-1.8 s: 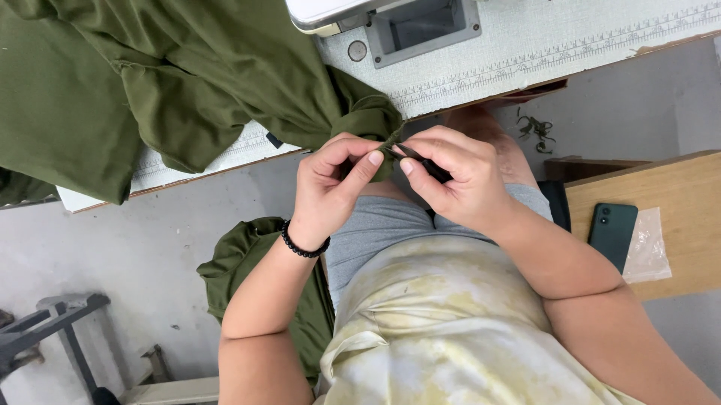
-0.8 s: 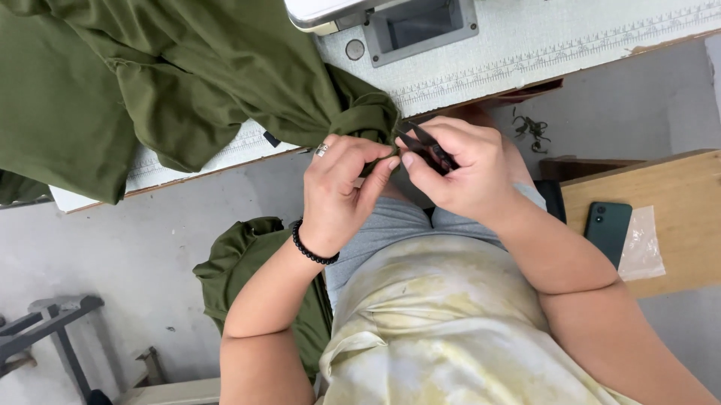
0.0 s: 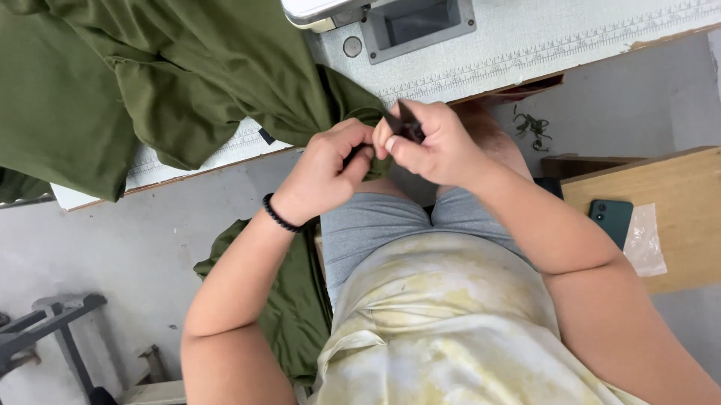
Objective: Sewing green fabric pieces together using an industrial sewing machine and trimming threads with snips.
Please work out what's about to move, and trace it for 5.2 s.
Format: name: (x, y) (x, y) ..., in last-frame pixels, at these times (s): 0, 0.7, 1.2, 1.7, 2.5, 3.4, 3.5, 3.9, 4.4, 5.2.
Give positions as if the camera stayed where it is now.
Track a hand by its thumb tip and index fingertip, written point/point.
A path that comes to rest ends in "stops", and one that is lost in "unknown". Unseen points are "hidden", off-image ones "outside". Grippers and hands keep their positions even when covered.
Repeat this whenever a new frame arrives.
black thread snips: (407, 125) (471, 60) (401, 134) (400, 153) (401, 157) (451, 114) (441, 138) (425, 133) (411, 143) (427, 100)
left hand: (371, 151)/(382, 151) (346, 160)/(337, 147) (338, 138)/(343, 136) (351, 148)/(353, 132) (360, 148)/(359, 131) (375, 147)/(370, 139) (377, 146)/(370, 139) (377, 150)/(371, 142) (372, 139)/(380, 128) (345, 127)/(354, 132)
right hand: (381, 140)/(378, 147) (452, 92)/(450, 86) (371, 144)/(368, 138) (392, 147)/(373, 150) (387, 154)/(373, 146) (443, 112)/(432, 120) (411, 145)/(413, 135) (398, 146)/(398, 145) (385, 134)/(379, 139) (400, 112)/(388, 110)

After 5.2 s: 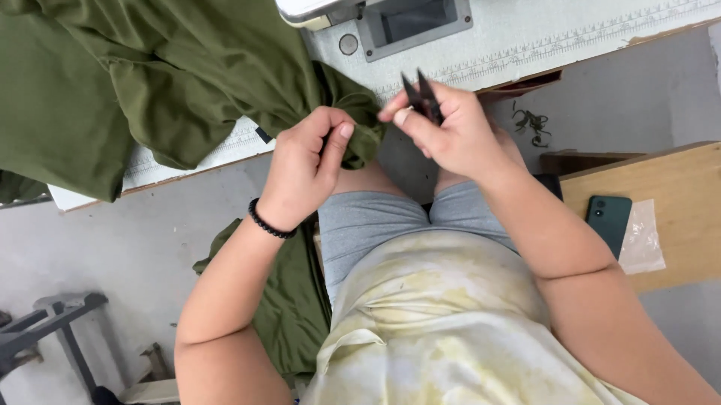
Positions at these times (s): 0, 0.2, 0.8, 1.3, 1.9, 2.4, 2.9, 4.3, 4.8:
black thread snips: (425, 101) (406, 131) (441, 99) (438, 127) (445, 115) (430, 159) (413, 172) (414, 169) (406, 155)
left hand: (343, 128)/(352, 133) (340, 130)/(353, 137) (348, 142)/(359, 152) (370, 162)/(369, 160) (363, 156)/(367, 151) (365, 155)/(368, 147) (370, 157)/(371, 150) (375, 159)/(375, 155) (377, 144)/(376, 141)
right hand: (398, 113)/(387, 111) (374, 145)/(375, 137) (425, 84)/(411, 110) (386, 150)/(413, 140) (435, 109)/(423, 108) (425, 158)/(400, 155) (398, 168)/(387, 159) (403, 162)/(391, 163) (395, 138)/(394, 159)

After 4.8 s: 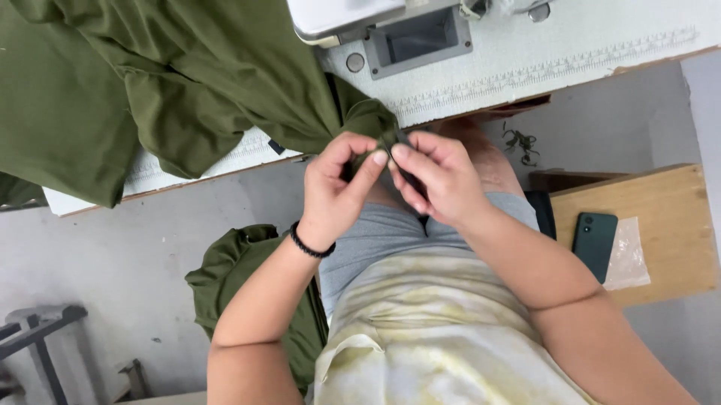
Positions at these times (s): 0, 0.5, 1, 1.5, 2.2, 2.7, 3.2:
black thread snips: (408, 164) (436, 165) (426, 181) (429, 177) (419, 169) (423, 156) (437, 152)
left hand: (380, 153)/(379, 150) (384, 170)/(381, 167) (379, 169)/(382, 166) (382, 165)/(385, 162) (379, 156)/(381, 151) (387, 149)/(391, 149) (383, 158)/(383, 158)
right hand: (397, 148)/(396, 168) (424, 161)/(414, 175) (410, 178)/(400, 170) (409, 174)/(402, 168) (401, 161)/(395, 155) (415, 136)/(408, 154) (410, 154)/(415, 138)

